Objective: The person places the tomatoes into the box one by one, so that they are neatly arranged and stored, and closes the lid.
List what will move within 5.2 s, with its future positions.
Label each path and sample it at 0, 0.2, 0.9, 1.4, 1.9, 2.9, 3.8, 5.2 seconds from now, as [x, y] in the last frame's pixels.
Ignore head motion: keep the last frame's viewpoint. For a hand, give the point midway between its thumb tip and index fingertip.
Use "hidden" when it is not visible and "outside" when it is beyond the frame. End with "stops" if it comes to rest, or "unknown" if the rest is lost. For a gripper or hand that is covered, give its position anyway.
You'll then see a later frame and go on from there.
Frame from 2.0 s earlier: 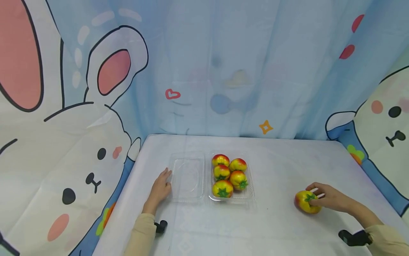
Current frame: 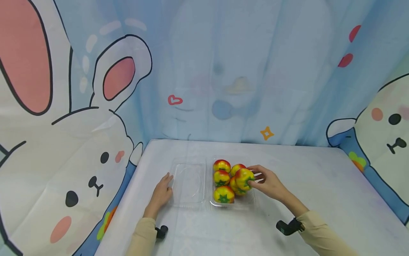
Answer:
red and yellow tomato: [245, 180] [243, 181] [242, 188] [243, 192] stops
left hand: [183, 180] [183, 180] [183, 180] [183, 180] [183, 180] [183, 178] [190, 159] [207, 146]
right hand: [257, 174] [256, 174] [252, 183] [254, 188] [255, 191] [258, 184] [263, 182] [267, 180]

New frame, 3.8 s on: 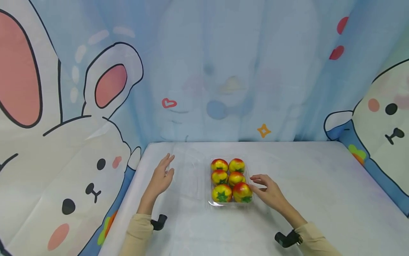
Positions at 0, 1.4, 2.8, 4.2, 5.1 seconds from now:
left hand: [186, 161] [201, 148] [219, 145] [234, 160] [237, 164]
right hand: [260, 180] [264, 177] [277, 190] [278, 192] [272, 155]

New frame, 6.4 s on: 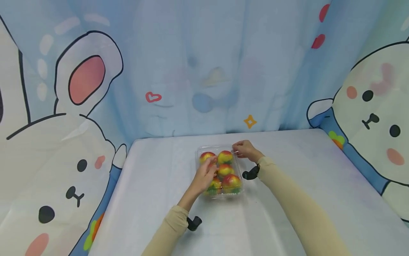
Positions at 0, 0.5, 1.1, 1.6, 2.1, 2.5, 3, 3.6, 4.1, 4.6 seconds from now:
right hand: [243, 146] [242, 148] [242, 148] [249, 157] [257, 180] [255, 186] [253, 192] stops

